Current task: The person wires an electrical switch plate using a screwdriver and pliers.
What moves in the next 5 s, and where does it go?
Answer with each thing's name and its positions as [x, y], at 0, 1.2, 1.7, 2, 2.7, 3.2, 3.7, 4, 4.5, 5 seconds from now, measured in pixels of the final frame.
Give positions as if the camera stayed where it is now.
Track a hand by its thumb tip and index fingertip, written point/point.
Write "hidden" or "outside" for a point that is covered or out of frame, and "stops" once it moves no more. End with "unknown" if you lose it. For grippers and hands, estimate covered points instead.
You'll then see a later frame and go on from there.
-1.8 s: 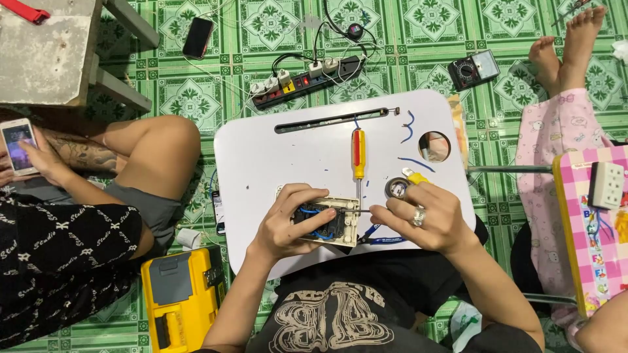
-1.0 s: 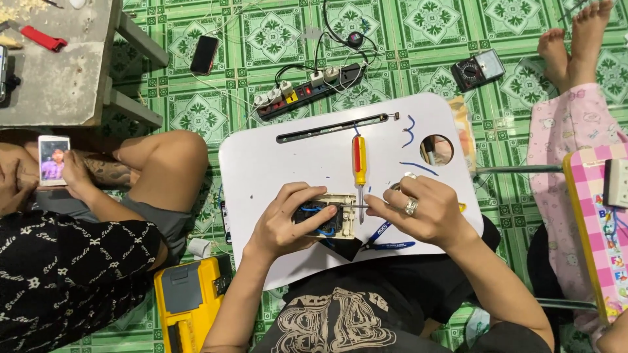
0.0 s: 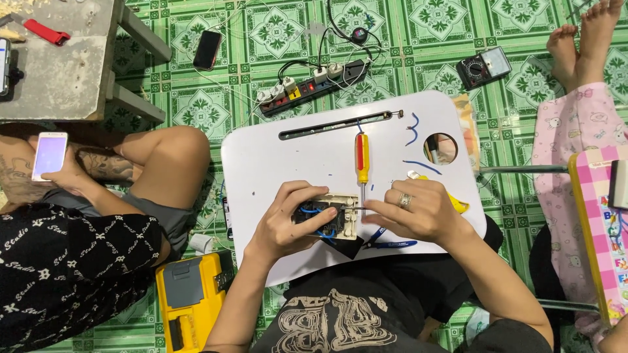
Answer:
cream switch plate with blue wires: [327, 218] [332, 217] [332, 218] [332, 220] [332, 223] [335, 212] [342, 214] [340, 212] [336, 221] [336, 225]
small green screwdriver: [361, 208] [364, 206] [363, 209] [363, 211] [362, 211] [366, 205] [372, 207] [374, 207] [367, 213] [365, 219]
left hand: [334, 217]/[340, 212] [336, 216]/[345, 213] [334, 216]/[344, 214] [333, 216]/[344, 219] [335, 219]/[345, 221] [335, 212]/[349, 211] [342, 215]/[354, 215] [340, 211]/[353, 214] [341, 230]/[346, 217] [342, 229]/[346, 221]
right hand: [365, 210]/[366, 204] [375, 201]/[375, 206] [374, 204]/[376, 206] [376, 218]/[369, 210] [375, 214]/[372, 209] [378, 204]/[378, 209] [382, 199]/[384, 207] [378, 212]/[378, 208] [383, 229]/[374, 217] [375, 225]/[380, 228]

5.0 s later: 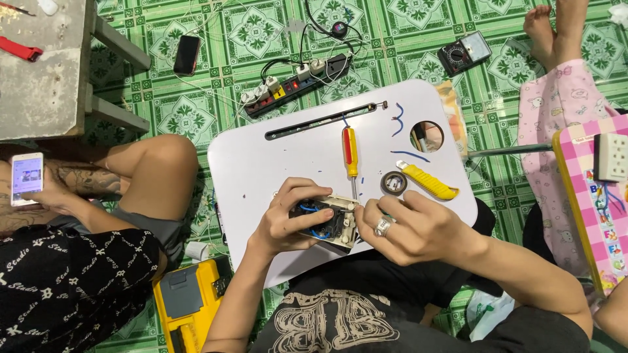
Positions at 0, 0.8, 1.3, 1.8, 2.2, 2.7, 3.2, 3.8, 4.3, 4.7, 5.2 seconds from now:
cream switch plate with blue wires: [326, 220] [324, 215] [327, 214] [325, 217] [326, 220] [329, 214] [328, 217] [327, 208] [314, 209] [324, 185] [324, 181]
small green screwdriver: [353, 211] [353, 203] [355, 206] [354, 207] [353, 211] [355, 204] [356, 208] [358, 200] [367, 194] [377, 206] [374, 202]
left hand: [332, 223]/[336, 215] [330, 220]/[334, 207] [331, 215]/[338, 212] [327, 219]/[334, 213] [330, 219]/[337, 216] [328, 214]/[339, 211] [335, 227]/[341, 211] [332, 218]/[335, 201] [334, 218]/[314, 190] [336, 200]/[328, 171] [330, 186]/[328, 185]
right hand: [363, 216]/[369, 219] [364, 204]/[366, 206] [367, 203]/[364, 210] [368, 212]/[365, 212] [365, 217]/[366, 214] [364, 203]/[366, 205] [369, 213]/[372, 215] [364, 198]/[361, 199] [376, 204]/[366, 192] [373, 198]/[371, 197] [371, 197]/[368, 193]

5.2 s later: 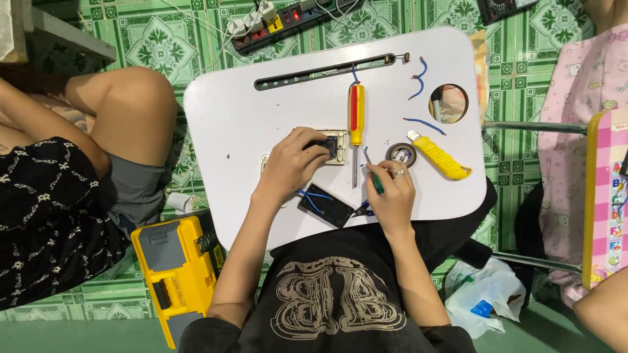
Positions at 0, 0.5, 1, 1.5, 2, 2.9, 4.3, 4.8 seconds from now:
black electrical box with blue wires: [326, 206] [326, 206] [327, 206] [327, 190] [324, 186] [324, 173] stops
white socket plate with blue wires: [267, 167] [267, 167] [277, 180] [269, 184] [267, 181] [263, 169] stops
white lap table: [336, 135] [336, 135] [336, 135] [336, 135] [336, 135] [343, 148] hidden hidden
left hand: [328, 156]/[326, 155] [325, 151]/[325, 150] [301, 172]/[298, 158] [279, 198]/[274, 156] [270, 198]/[275, 165] [216, 182]/[208, 166] [253, 214]/[253, 228] [231, 211]/[246, 222]
right hand: [373, 172]/[370, 168] [372, 172]/[369, 167] [337, 213]/[348, 192] [342, 200]/[342, 176] [337, 196]/[335, 175] [487, 158]/[482, 176] unknown

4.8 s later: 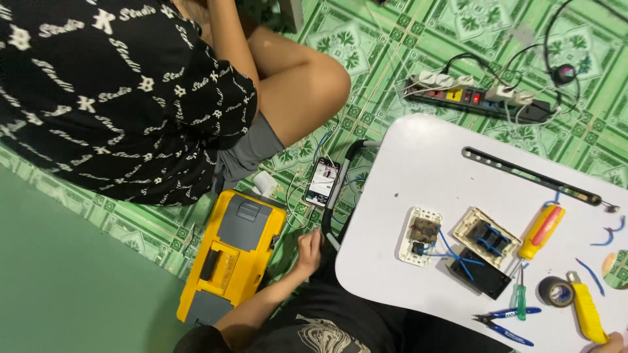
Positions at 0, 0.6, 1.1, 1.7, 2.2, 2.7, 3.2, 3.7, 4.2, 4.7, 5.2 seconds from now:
cream switch plate with blue wires: [487, 238] [487, 238] [487, 238] [487, 238] [487, 238] [474, 247] [493, 248] stops
small green screwdriver: [521, 294] [521, 294] [521, 294] [521, 294] [521, 294] [521, 294] [501, 302] [546, 335] [546, 334] [546, 326] [539, 317]
black electrical box with blue wires: [479, 274] [479, 274] [479, 274] [479, 274] [479, 274] [479, 274] [479, 274] [479, 274] [460, 278] stops
white socket plate with blue wires: [420, 236] [420, 236] [420, 236] [420, 236] [420, 236] [420, 236] [420, 236] [420, 236] [420, 236] [420, 236] [413, 226]
white lap table: hidden [486, 240] [486, 237] [482, 230] [491, 243] [506, 246] stops
left hand: [315, 230]/[318, 248] [353, 238]/[343, 215] [367, 227]/[346, 205] [358, 227]/[340, 196] [370, 233]/[338, 199] [465, 255]/[486, 241] [484, 265]/[510, 245] [449, 285]/[471, 262] [443, 287]/[470, 261] [463, 286]/[459, 262] [432, 274]/[462, 251]

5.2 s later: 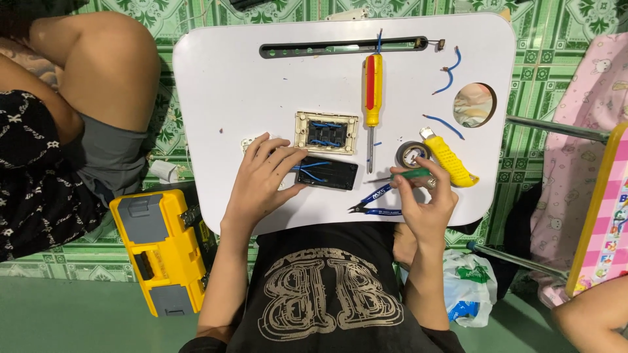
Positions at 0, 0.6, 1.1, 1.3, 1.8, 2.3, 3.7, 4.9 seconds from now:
cream switch plate with blue wires: [326, 133] [326, 133] [326, 133] [326, 133] [326, 133] [326, 133] [331, 129] [327, 118]
white socket plate with blue wires: [255, 152] [264, 163] [265, 161] [266, 162] [265, 159] [263, 160] [256, 148] [260, 139]
left hand: [305, 185]/[307, 152] [275, 181]/[254, 137] [280, 180]/[265, 153] [295, 182]/[280, 149] [286, 180]/[263, 132] [274, 178]/[257, 137] [319, 145]/[328, 116] [295, 180]/[294, 145]
right hand: [399, 175]/[416, 160] [408, 170]/[417, 158] [341, 186]/[353, 164] [346, 186]/[351, 158] [339, 197]/[360, 160] [337, 197]/[352, 163] [352, 195]/[357, 175] [388, 196]/[407, 180]

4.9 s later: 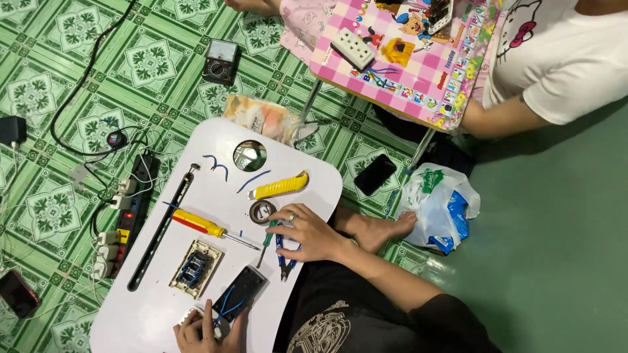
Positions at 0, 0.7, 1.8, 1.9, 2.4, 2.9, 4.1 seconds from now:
black electrical box with blue wires: [240, 292] [240, 292] [240, 292] [240, 292] [297, 221] [434, 72] [437, 89]
white socket plate with blue wires: [194, 324] [209, 320] [210, 320] [211, 319] [271, 260] [406, 62] [411, 56]
left hand: [242, 312]/[208, 301] [239, 311]/[208, 299] [241, 308]/[206, 301] [241, 309]/[207, 302] [256, 312]/[203, 300] [233, 296]/[218, 288] [234, 287]/[224, 284]
right hand: [276, 252]/[267, 233] [276, 249]/[267, 233] [272, 258]/[261, 237] [269, 278]/[250, 250] [306, 232]/[287, 207] [417, 79]/[444, 62] [428, 12]/outside

